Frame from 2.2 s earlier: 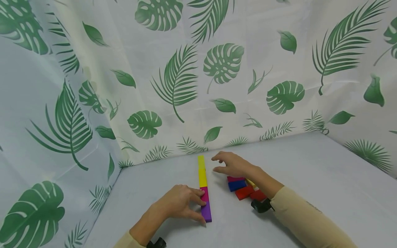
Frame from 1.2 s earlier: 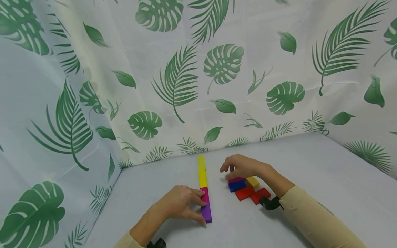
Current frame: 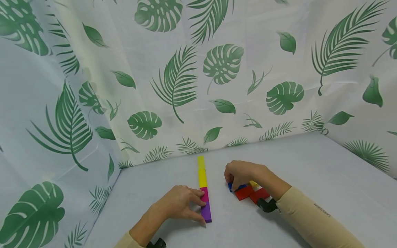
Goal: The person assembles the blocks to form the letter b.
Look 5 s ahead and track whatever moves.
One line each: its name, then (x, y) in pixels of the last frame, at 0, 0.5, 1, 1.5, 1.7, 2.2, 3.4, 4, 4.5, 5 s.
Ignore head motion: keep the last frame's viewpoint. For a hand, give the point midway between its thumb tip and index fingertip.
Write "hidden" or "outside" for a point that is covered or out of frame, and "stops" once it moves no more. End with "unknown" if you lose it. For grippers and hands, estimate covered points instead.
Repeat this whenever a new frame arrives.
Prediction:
blue block: (239, 187) (236, 186) (230, 181) (223, 172) (222, 169) (219, 168) (214, 176) (215, 181) stops
right hand: (236, 188) (238, 189) (236, 184) (228, 176) (226, 171) (223, 169) (219, 176) (220, 181) stops

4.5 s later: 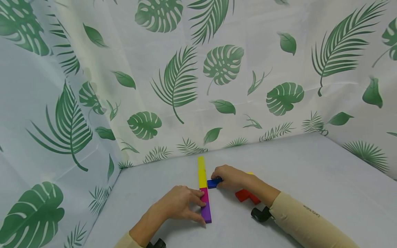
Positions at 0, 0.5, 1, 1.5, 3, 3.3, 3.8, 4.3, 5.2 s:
right hand: (220, 183) (221, 184) (221, 184) (220, 184) (219, 184) (219, 179) (222, 174) (228, 172) (236, 177)

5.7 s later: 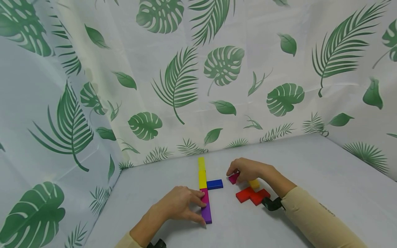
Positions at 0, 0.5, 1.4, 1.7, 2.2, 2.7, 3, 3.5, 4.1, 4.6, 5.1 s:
magenta block: (234, 178) (234, 178) (230, 174) (229, 175) (229, 181) (231, 186) stops
right hand: (238, 180) (238, 180) (232, 174) (231, 174) (231, 180) (231, 185) stops

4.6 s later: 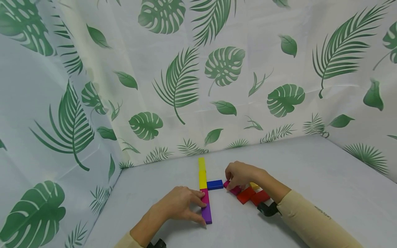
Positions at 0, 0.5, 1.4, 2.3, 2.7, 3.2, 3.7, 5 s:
right hand: (233, 186) (233, 187) (233, 187) (233, 187) (233, 187) (233, 187) (232, 182) (247, 198)

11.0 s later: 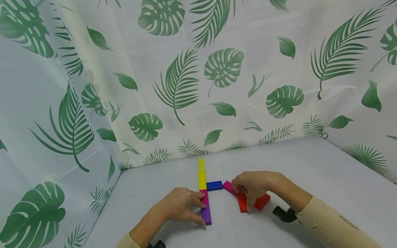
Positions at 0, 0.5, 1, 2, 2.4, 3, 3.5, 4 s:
golden yellow block: hidden (253, 185) (253, 185) (253, 185) (253, 184) (251, 182) (249, 181) (242, 184)
right hand: (248, 202) (243, 181) (246, 178) (250, 180) (250, 181) (252, 184) (250, 182) (244, 185)

